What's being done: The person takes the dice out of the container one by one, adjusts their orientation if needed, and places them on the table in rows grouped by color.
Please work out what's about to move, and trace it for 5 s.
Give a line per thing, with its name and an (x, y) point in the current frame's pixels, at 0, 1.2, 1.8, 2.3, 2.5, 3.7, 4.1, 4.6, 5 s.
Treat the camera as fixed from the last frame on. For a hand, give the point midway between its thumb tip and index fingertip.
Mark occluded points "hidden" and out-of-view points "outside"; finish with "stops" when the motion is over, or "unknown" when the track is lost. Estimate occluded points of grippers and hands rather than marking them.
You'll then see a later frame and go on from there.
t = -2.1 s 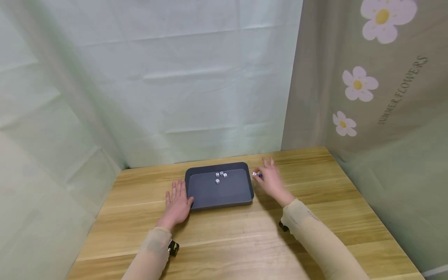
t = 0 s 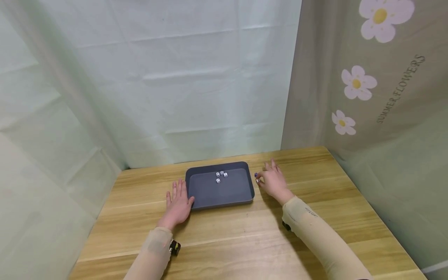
right hand: (250, 182) (232, 176) (219, 181) (215, 183) stops

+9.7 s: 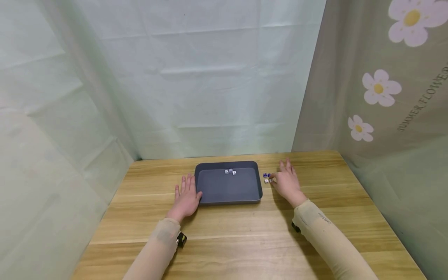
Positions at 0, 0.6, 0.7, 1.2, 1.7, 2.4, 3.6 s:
right hand: (263, 181) (263, 182) (263, 182) (264, 181) (262, 177) (244, 175) (228, 175)

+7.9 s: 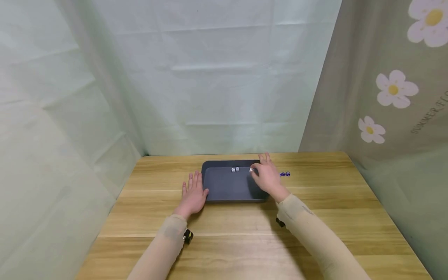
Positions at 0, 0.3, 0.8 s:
white die: (251, 170) (260, 169) (282, 172)
right hand: (243, 171) (251, 172) (274, 173)

